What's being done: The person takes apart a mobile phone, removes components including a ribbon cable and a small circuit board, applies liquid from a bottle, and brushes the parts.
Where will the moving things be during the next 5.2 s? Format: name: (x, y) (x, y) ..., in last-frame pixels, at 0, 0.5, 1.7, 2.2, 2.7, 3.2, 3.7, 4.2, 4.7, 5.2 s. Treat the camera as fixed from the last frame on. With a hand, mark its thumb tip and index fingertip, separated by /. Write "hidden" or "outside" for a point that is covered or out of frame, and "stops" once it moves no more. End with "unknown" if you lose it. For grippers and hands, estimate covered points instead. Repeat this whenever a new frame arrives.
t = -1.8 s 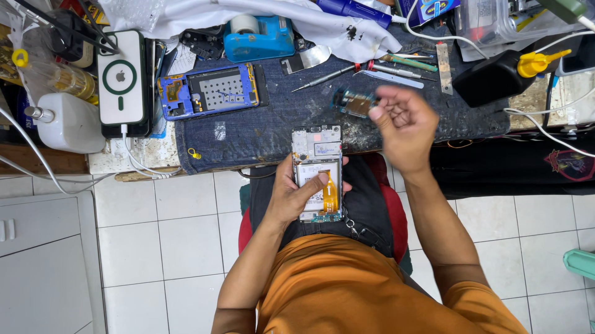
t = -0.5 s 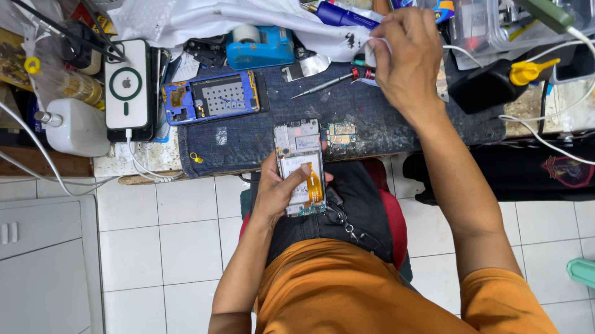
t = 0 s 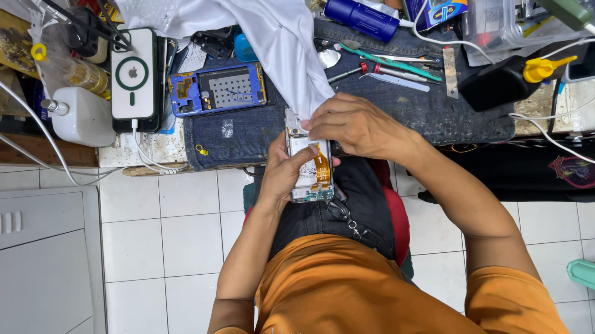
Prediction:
opened phone chassis with battery: (309, 156) (305, 158) (306, 155) (306, 155) (306, 155) (309, 158) (313, 167) (311, 166) (293, 153) (274, 127)
white cloth: (274, 42) (277, 42) (274, 43) (277, 41) (275, 40) (278, 40) (287, 37) (280, 39) stops
orange ribbon cable: (322, 167) (318, 172) (318, 170) (318, 171) (317, 171) (322, 175) (321, 188) (324, 184) (307, 171) (292, 145)
left hand: (315, 150)/(313, 130) (314, 152)/(312, 127) (314, 148)/(313, 129) (316, 150)/(315, 130) (314, 150)/(313, 132) (317, 155)/(317, 135) (318, 171)/(322, 142) (322, 163)/(323, 140) (302, 151)/(303, 120) (279, 117)/(279, 84)
right hand: (333, 136)/(315, 135) (339, 99)/(329, 96) (332, 132)/(313, 127) (329, 107)/(323, 107) (321, 145)/(303, 137) (320, 133)/(312, 123) (373, 65)/(366, 54) (336, 121)/(329, 114) (364, 84)/(359, 74) (368, 88)/(365, 67)

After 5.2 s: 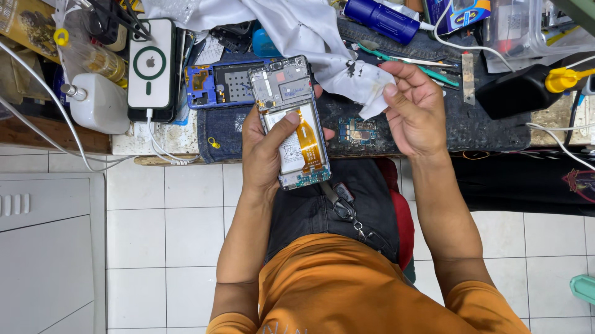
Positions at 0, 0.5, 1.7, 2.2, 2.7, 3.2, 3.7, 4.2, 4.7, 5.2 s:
opened phone chassis with battery: (290, 122) (305, 115) (318, 118) (319, 118) (321, 116) (319, 118) (313, 128) (310, 138) (309, 136) (256, 88)
orange ribbon cable: (308, 142) (320, 123) (335, 123) (337, 127) (338, 121) (336, 118) (332, 126) (330, 136) (327, 141) (371, 97)
left hand: (296, 113)/(298, 80) (311, 107)/(329, 91) (334, 123)/(338, 90) (336, 129)/(346, 87) (339, 124)/(341, 88) (337, 124)/(342, 88) (339, 133)/(335, 103) (327, 131)/(326, 110) (324, 130)/(324, 108) (281, 81)/(239, 53)
right hand: (386, 88)/(385, 67) (353, 131)/(347, 122) (357, 168)/(350, 153) (355, 168)/(355, 155) (351, 176)/(337, 164) (350, 166)/(346, 154) (342, 148)/(346, 131) (353, 157)/(348, 139) (352, 157)/(346, 148) (376, 122)/(373, 114)

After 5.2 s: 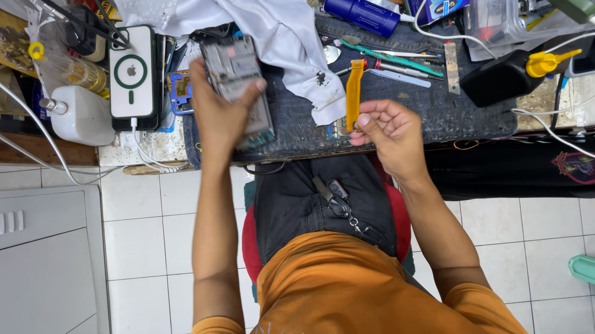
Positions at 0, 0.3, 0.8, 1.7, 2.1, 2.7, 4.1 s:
opened phone chassis with battery: (238, 93) (227, 66) (226, 69) stops
white cloth: (278, 32) (278, 32) (278, 32) (278, 32) (276, 20) (266, 2) (275, 7)
orange ribbon cable: (353, 96) (339, 108) (334, 43) (341, 107) (340, 108) (342, 110) (342, 102)
black bottle with yellow nozzle: (503, 78) (503, 78) (503, 78) (503, 78) (503, 78) (503, 78) (419, 101)
left hand: (263, 84)/(219, 59) (260, 60)/(184, 9) (261, 69)/(187, 30) (344, 147)/(349, 123) (348, 153)/(350, 123) (349, 154)/(351, 124) (351, 154)/(351, 118)
right hand: (360, 120)/(357, 112) (352, 127)/(347, 115) (342, 66)/(340, 55) (388, 54)/(385, 47) (317, 56)/(326, 33) (345, 3)/outside (403, 122)/(393, 108)

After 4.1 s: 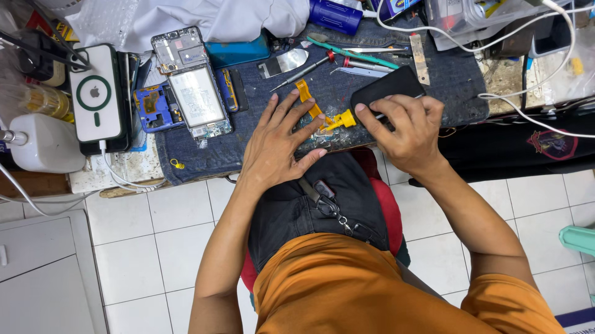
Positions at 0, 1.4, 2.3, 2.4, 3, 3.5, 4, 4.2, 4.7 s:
orange ribbon cable: (311, 104) (311, 107) (312, 108) (312, 107) (314, 108) (311, 112) (323, 119) (317, 115) (285, 112)
black bottle with yellow nozzle: (383, 97) (387, 97) (464, 68) (470, 73) stops
green toothbrush: (353, 54) (353, 54) (353, 54) (353, 54) (357, 54) (367, 42) (386, 113) (386, 119) (350, 151)
left hand: (326, 155)/(323, 119) (325, 153)/(321, 126) (324, 152)/(318, 126) (324, 152)/(318, 125) (324, 154)/(320, 127) (317, 153)/(316, 129) (321, 127)/(331, 107) (322, 129)/(323, 107) (285, 108)/(281, 98)
right hand: (373, 118)/(361, 106) (365, 122)/(358, 112) (457, 83)/(526, 48) (459, 82)/(528, 43) (383, 59)/(382, 53) (390, 55)/(388, 55) (390, 126)/(384, 126) (390, 132)/(383, 130) (363, 161)/(360, 143)

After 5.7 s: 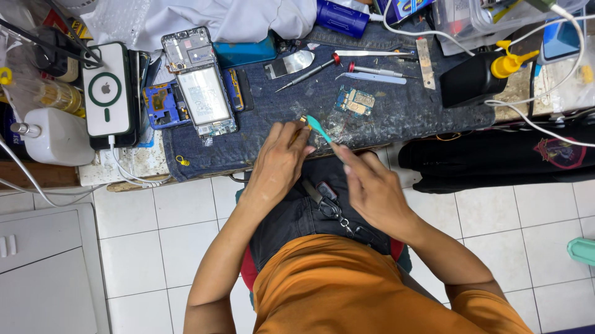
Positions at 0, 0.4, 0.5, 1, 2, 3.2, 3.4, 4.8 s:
orange ribbon cable: (303, 122) (309, 124) (305, 124) (303, 126) (304, 126) (303, 130) (303, 131) (316, 152)
green toothbrush: (335, 147) (328, 135) (337, 147) (329, 136) (340, 142) (331, 149) (329, 147) (338, 107)
left hand: (312, 150)/(308, 126) (309, 148)/(308, 126) (310, 149)/(308, 127) (306, 150)/(305, 128) (305, 150)/(305, 128) (290, 160)/(298, 134) (289, 161)/(297, 136) (300, 164)/(301, 158)
right hand: (347, 168)/(339, 144) (348, 166)/(336, 139) (352, 167)/(338, 141) (343, 157)/(332, 134) (358, 164)/(344, 142) (359, 161)/(342, 138) (355, 158)/(339, 133) (343, 141)/(345, 149)

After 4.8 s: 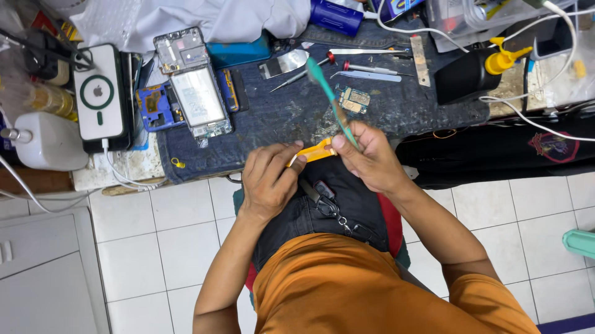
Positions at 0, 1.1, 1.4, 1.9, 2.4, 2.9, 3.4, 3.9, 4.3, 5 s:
orange ribbon cable: (314, 152) (253, 142) (252, 145) (257, 139) (267, 137) (297, 163) (293, 163) (294, 167) (293, 165) (289, 164)
black bottle with yellow nozzle: (470, 76) (470, 76) (470, 76) (470, 76) (470, 76) (470, 76) (399, 104) (353, 108) (355, 107) (468, 73)
green toothbrush: (336, 107) (315, 184) (331, 168) (329, 169) (334, 165) (526, 118) (396, 113) (319, 146) (317, 149) (542, 54)
left hand: (299, 164)/(300, 158) (250, 128)/(260, 94) (245, 127)/(258, 88) (264, 129)/(293, 88) (279, 131)/(319, 100) (299, 144)/(316, 142) (298, 144)/(303, 130) (302, 147)/(306, 130) (301, 145)/(306, 131) (295, 145)/(300, 134)
right hand: (341, 141)/(343, 149) (328, 192)/(327, 185) (338, 183)/(337, 177) (347, 182)/(344, 172) (360, 172)/(353, 167) (455, 117)/(484, 113) (392, 115)/(412, 109) (350, 129)/(353, 126) (349, 133)/(353, 127) (482, 93)/(503, 85)

